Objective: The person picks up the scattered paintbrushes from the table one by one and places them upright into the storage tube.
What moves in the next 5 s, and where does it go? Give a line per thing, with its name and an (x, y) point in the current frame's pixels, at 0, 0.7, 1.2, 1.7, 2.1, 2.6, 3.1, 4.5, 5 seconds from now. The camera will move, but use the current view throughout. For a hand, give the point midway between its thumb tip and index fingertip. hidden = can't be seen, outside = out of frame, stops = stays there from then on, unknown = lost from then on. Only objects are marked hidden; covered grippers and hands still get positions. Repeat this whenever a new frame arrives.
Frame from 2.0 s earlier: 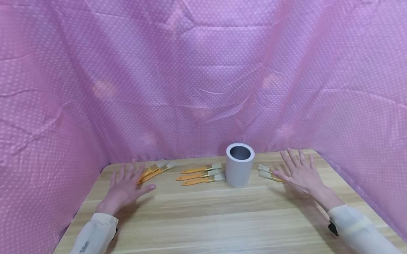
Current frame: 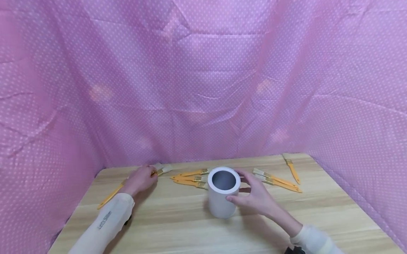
white storage tube: (223, 193) (213, 199) (211, 199) stops
orange-handled paintbrush: (155, 175) (158, 176) (158, 178) (160, 171) (175, 165) (192, 159) (202, 166) (215, 191) (215, 191)
left hand: (153, 176) (162, 176) (164, 173) (167, 165) (179, 157) (192, 152) (199, 161) (168, 165) (153, 171)
right hand: (226, 183) (216, 188) stops

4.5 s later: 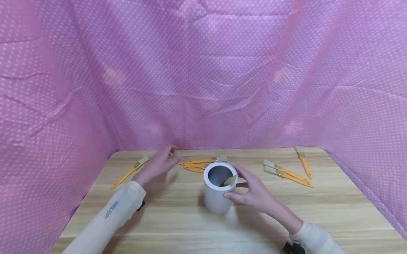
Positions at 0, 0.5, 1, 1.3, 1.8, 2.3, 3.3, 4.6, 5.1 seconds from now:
orange-handled paintbrush: hidden (159, 159) (161, 158) (162, 157) (165, 152) (183, 147) (218, 177) (224, 177) (224, 177)
left hand: (178, 153) (162, 158) (163, 160) (166, 158) (173, 154) (188, 145) (216, 168) (167, 157) (144, 159)

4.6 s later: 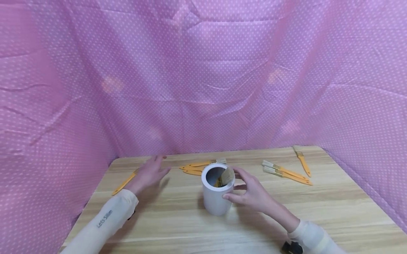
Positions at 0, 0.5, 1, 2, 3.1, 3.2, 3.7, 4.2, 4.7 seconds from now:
orange-handled paintbrush: (131, 178) (131, 178) (132, 178) (148, 167) (204, 158) (204, 157) (217, 171) (245, 167) (245, 167)
left hand: (166, 161) (144, 165) (139, 175) (156, 161) (202, 153) (202, 152) (215, 166) (216, 170) (201, 154)
right hand: (222, 182) (223, 182) (221, 178) (218, 175) stops

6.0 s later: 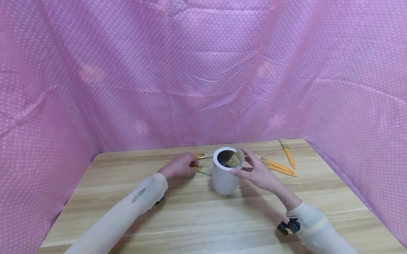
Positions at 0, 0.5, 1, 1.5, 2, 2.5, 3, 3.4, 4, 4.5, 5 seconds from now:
orange-handled paintbrush: (191, 168) (190, 171) (191, 171) (189, 166) (194, 155) (208, 140) (217, 142) (229, 156) (232, 161) stops
left hand: (192, 170) (194, 175) (197, 173) (197, 167) (201, 150) (208, 134) (214, 138) (226, 152) (226, 158) (209, 151) (195, 163)

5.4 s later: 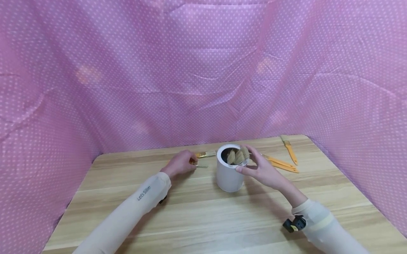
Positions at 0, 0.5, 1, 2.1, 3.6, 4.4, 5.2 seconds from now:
orange-handled paintbrush: (188, 166) (188, 161) (189, 156) (215, 138) (227, 157) stops
left hand: (194, 164) (194, 163) (195, 157) (212, 135) (225, 155) (216, 143) (201, 152)

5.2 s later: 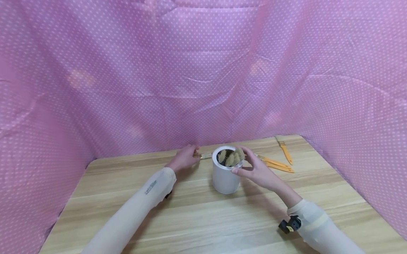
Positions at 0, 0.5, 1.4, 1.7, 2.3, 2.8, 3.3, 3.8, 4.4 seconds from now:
orange-handled paintbrush: (193, 158) (194, 160) (195, 150) (202, 146) (217, 138) (222, 148) (227, 155) stops
left hand: (197, 154) (197, 161) (199, 151) (204, 143) (214, 133) (218, 145) (220, 155) (219, 158) (222, 154)

